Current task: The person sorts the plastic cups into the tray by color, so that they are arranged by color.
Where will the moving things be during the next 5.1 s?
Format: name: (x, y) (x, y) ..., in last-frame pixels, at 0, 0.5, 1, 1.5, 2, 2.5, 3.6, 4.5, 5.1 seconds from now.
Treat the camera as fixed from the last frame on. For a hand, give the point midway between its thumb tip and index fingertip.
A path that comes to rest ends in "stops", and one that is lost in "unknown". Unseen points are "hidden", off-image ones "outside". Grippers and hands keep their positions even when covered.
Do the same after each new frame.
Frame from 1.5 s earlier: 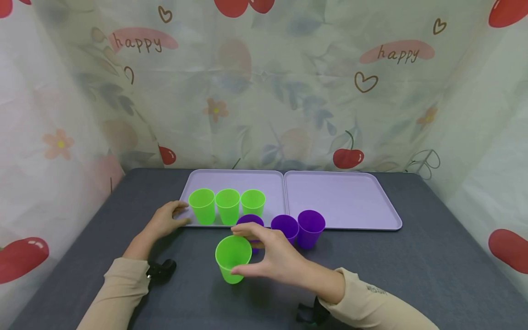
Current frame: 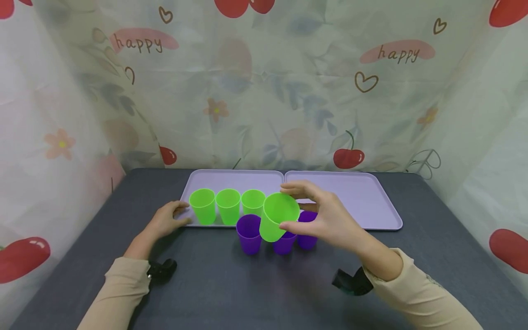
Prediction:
green plastic cup: (278, 215) (289, 201) (292, 194) (291, 190) (286, 191) (282, 196) (278, 205) stops
right hand: (281, 205) (291, 193) (295, 185) (292, 180) (286, 180) (281, 185) (277, 195) (291, 183) (351, 195)

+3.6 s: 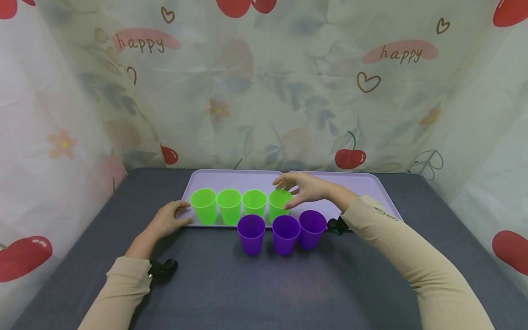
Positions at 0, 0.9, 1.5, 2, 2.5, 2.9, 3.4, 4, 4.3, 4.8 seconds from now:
purple plastic cup: (252, 234) (252, 234) (252, 234) (252, 234) (252, 234) (252, 234) (252, 234) (251, 234) (250, 230) (251, 221)
left hand: (194, 211) (195, 211) (194, 211) (195, 211) (194, 208) (209, 198) (254, 225) (257, 224) (256, 220) (255, 212)
right hand: (278, 196) (292, 183) (353, 195) (387, 214) (385, 217) stops

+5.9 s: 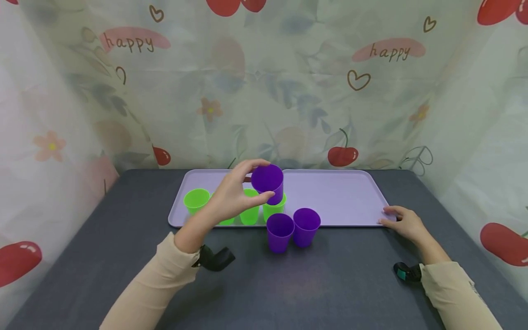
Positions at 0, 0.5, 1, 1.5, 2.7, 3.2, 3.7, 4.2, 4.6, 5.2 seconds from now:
purple plastic cup: (269, 183) (284, 180) (292, 183) (297, 189) (298, 200) stops
left hand: (271, 179) (286, 176) (293, 178) (298, 185) (301, 194) (302, 189) (295, 196) (283, 214) (281, 222) (282, 225)

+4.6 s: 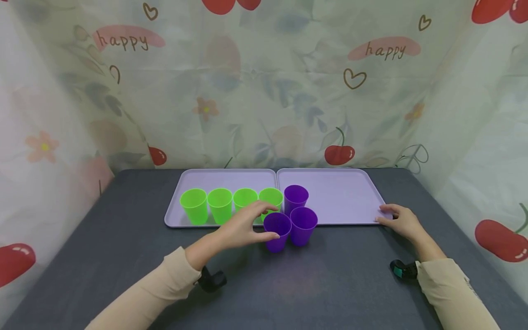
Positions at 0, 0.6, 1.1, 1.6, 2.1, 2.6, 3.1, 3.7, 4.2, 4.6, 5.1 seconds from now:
purple plastic cup: (277, 232) (277, 232) (276, 232) (275, 229) (276, 220) (276, 209) (278, 200) (290, 186) (302, 181) (312, 181) (318, 185)
left hand: (277, 221) (279, 224) (278, 223) (277, 221) (276, 213) (276, 202) (279, 194) (290, 181) (302, 177) (311, 175) (317, 180)

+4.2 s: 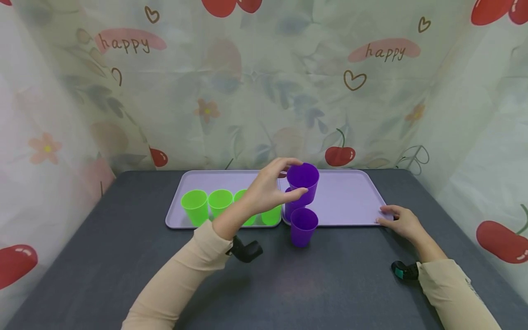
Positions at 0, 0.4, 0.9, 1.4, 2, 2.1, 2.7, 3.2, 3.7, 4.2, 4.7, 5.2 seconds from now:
purple plastic cup: (303, 182) (312, 182) (317, 186) (322, 193) (323, 201) stops
left hand: (302, 178) (311, 176) (317, 180) (323, 187) (322, 194) (321, 195) (322, 194) (310, 198) (299, 213) (299, 219) (305, 220) (306, 218)

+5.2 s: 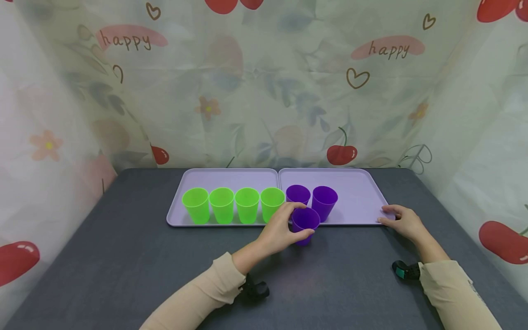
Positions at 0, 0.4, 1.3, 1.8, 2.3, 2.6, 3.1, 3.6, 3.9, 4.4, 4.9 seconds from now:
purple plastic cup: (305, 225) (305, 225) (310, 219) (317, 214) (324, 210) (329, 208) (341, 203) (348, 203) (352, 201) (351, 203) hidden
left hand: (308, 217) (308, 216) (313, 211) (319, 207) (326, 203) (331, 201) (341, 197) (348, 197) stops

